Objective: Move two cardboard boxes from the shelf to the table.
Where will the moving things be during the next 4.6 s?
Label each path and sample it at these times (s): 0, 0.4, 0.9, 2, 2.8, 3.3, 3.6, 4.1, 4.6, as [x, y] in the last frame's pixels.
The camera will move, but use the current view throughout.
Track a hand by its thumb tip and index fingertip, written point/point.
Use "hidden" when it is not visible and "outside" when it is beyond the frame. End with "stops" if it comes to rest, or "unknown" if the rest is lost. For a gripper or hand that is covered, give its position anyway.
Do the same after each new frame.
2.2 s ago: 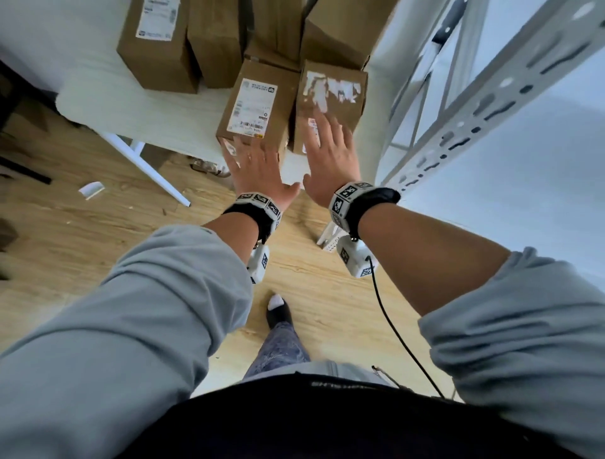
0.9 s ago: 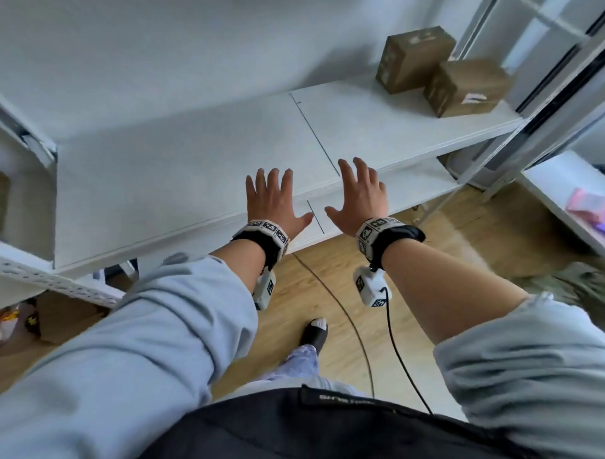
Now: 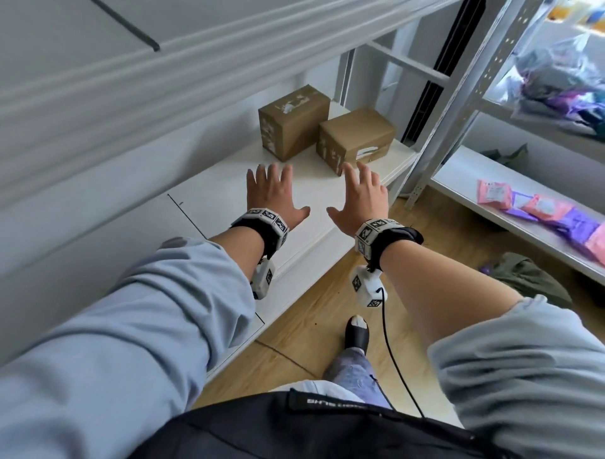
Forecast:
taped cardboard box with torn label patches: [294, 120] [294, 120] [298, 119] [291, 136] [226, 227] [153, 431] outside outside hidden
plain cardboard box with white label strip: [355, 139] [355, 139] [350, 144] [348, 152] [316, 245] [282, 379] outside outside hidden
left hand: [307, 208]/[286, 168] [321, 163]/[305, 122] [302, 135]/[283, 101] [287, 148]/[270, 120] [226, 270]/[180, 219] outside outside unknown
right hand: [329, 207]/[348, 166] [352, 159]/[364, 123] [336, 163]/[314, 125] [351, 169]/[317, 128] [301, 301]/[261, 232] outside/[210, 408] outside outside unknown

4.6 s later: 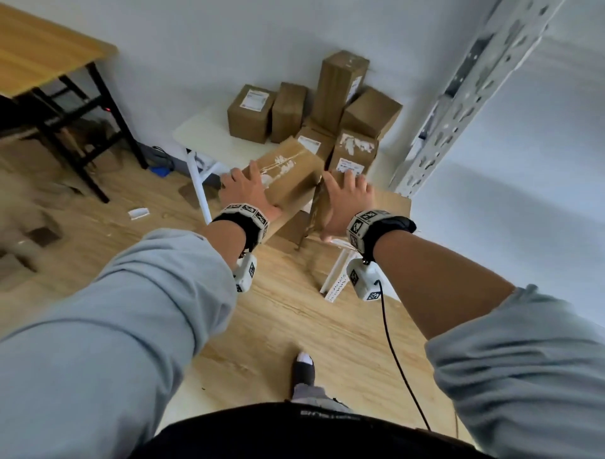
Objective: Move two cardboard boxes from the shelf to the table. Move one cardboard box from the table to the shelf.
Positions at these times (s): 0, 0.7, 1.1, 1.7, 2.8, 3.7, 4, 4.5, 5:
taped cardboard box with torn label patches: [282, 180] [231, 77] [242, 64] [250, 71] stops
plain cardboard box with white label strip: [357, 214] [289, 103] [279, 104] [271, 114] [267, 147] [265, 142] [265, 149] stops
left hand: [282, 211]/[251, 162] [241, 99]/[202, 58] [245, 81]/[216, 45] [232, 91]/[227, 59] [229, 131]/[232, 122] [240, 129]/[238, 124] [243, 117]/[241, 110] [274, 97]/[272, 84] [310, 83]/[306, 63]
right hand: [321, 238]/[326, 171] [260, 111]/[274, 59] [244, 106]/[262, 66] [230, 119]/[246, 76] [235, 144]/[248, 120] [242, 145]/[260, 131] [254, 134]/[273, 123] [287, 109]/[311, 97] [322, 98]/[348, 83]

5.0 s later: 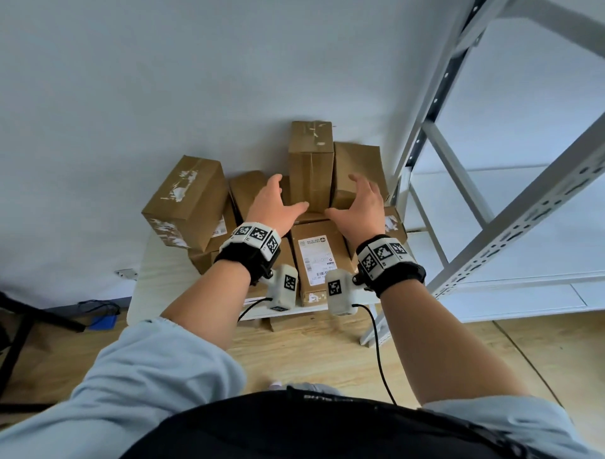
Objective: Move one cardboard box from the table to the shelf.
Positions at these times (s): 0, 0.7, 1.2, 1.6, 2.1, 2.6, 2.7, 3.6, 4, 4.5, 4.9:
tall taped cardboard box with shipping label: [311, 165] [313, 156] [308, 156] [304, 175] [326, 201] [323, 208] [321, 207] [332, 237] [497, 351] outside outside
left hand: [307, 201]/[279, 174] [320, 143]/[296, 127] [310, 134]/[291, 126] [330, 158]/[281, 141] [339, 208]/[304, 169] [315, 221]/[312, 177] [310, 227]/[312, 178] [330, 240]/[330, 188] [497, 360]/[487, 285] outside outside
right hand: [331, 210]/[351, 177] [314, 163]/[333, 139] [307, 170]/[330, 139] [301, 194]/[329, 154] [319, 224]/[347, 182] [321, 230]/[347, 188] [320, 227]/[346, 186] [347, 245]/[374, 204] [519, 365]/[558, 310] outside outside

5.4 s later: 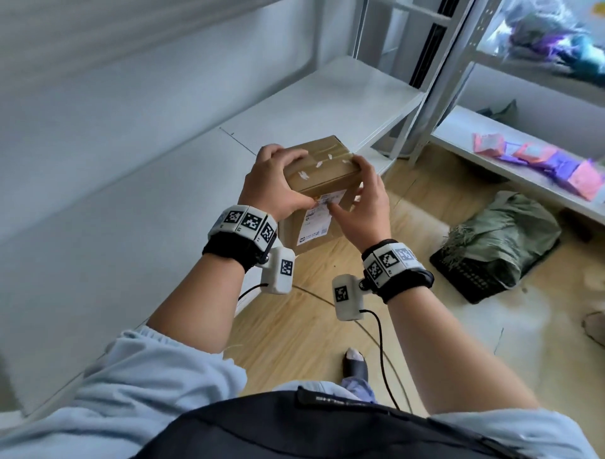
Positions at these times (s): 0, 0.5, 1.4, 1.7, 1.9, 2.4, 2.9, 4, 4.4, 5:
tall taped cardboard box with shipping label: [317, 191] [371, 125] [399, 54] [398, 52] [389, 64] [394, 58] [396, 63] stops
left hand: [313, 203]/[306, 153] [388, 122]/[378, 82] [418, 46]/[408, 14] [419, 43]/[405, 15] [410, 57]/[394, 29] [402, 67]/[379, 35] [380, 119]/[354, 85] [236, 288]/[172, 290] [128, 356]/[33, 383] outside
right hand: [329, 205]/[354, 161] [396, 125]/[416, 87] [424, 48]/[436, 19] [423, 40]/[430, 17] [419, 51]/[420, 29] [418, 50]/[424, 20] [390, 106]/[385, 67] [244, 267]/[208, 242] [133, 333]/[80, 314] outside

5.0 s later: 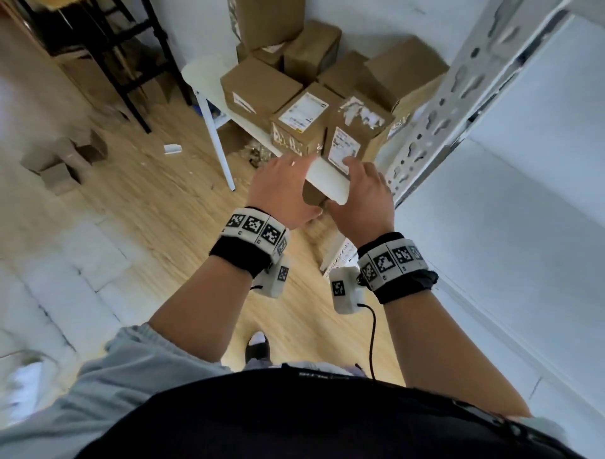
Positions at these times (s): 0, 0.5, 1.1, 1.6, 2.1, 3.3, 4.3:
cardboard box with torn white patch and shipping label: [354, 131] [354, 131] [357, 127] [354, 123] [307, 179] outside outside
left hand: [323, 208]/[310, 161] [301, 143]/[297, 97] [344, 137]/[364, 90] [338, 132]/[364, 85] [289, 181]/[316, 134] outside outside
right hand: [329, 203]/[345, 163] [327, 134]/[347, 107] [355, 141]/[378, 109] [354, 128]/[384, 100] [299, 183]/[327, 158] outside outside

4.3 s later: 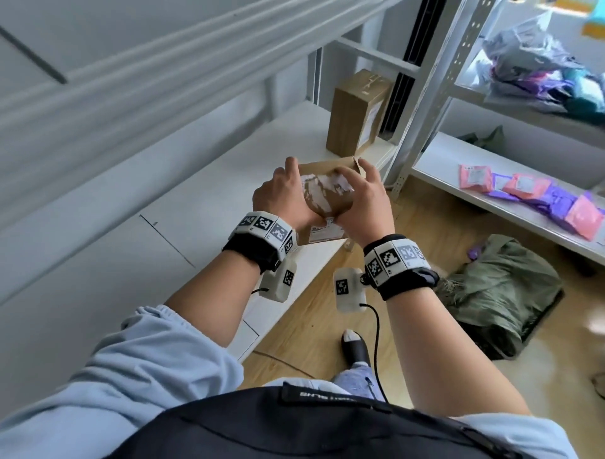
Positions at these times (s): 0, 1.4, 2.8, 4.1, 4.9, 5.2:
cardboard box with torn white patch and shipping label: [326, 197] [356, 135] hidden hidden hidden hidden
left hand: [327, 223]/[295, 171] [344, 177]/[296, 142] outside outside unknown
right hand: [344, 216]/[340, 172] [362, 141]/[355, 121] outside outside unknown

